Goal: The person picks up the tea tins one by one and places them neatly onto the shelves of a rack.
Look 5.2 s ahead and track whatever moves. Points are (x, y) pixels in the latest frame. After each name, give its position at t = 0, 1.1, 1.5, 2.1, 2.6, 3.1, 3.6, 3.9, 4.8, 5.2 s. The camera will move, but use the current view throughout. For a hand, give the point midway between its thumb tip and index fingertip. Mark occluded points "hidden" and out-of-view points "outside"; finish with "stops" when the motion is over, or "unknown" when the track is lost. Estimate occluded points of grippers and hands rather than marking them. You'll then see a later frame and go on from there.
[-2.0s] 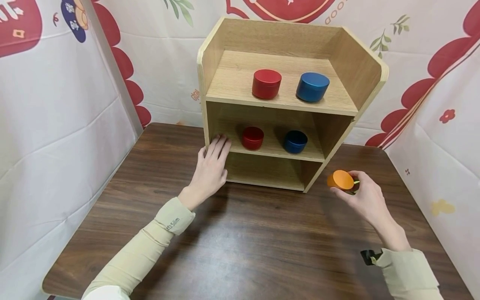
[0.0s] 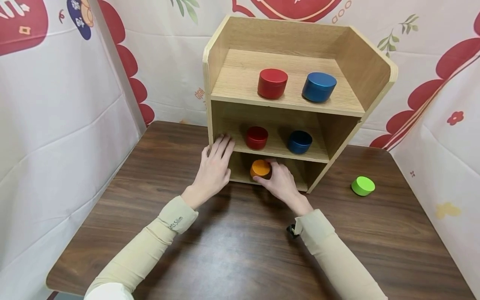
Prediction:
small orange tea tin: (260, 169) (248, 172) stops
small green tea tin: (363, 186) (363, 186) (363, 186) (363, 186) (363, 186) (363, 185) (363, 185) (360, 184) (349, 182) (336, 183)
right hand: (267, 170) (255, 171) (258, 172) (301, 185) (370, 179) (372, 185) (372, 186) (369, 185) (357, 184) (343, 186)

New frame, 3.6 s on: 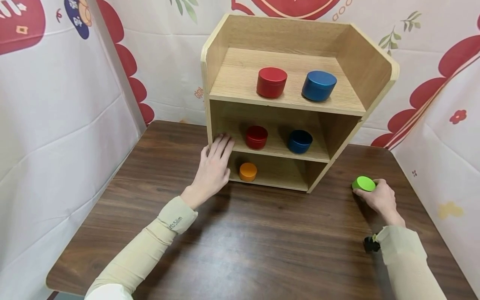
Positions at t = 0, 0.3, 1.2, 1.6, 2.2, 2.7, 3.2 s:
small green tea tin: (364, 185) (361, 184) (350, 182) (336, 183) (306, 181) (289, 177) (286, 177)
right hand: (373, 186) (370, 185) (358, 184) (344, 186) (314, 183) (299, 176) (294, 177)

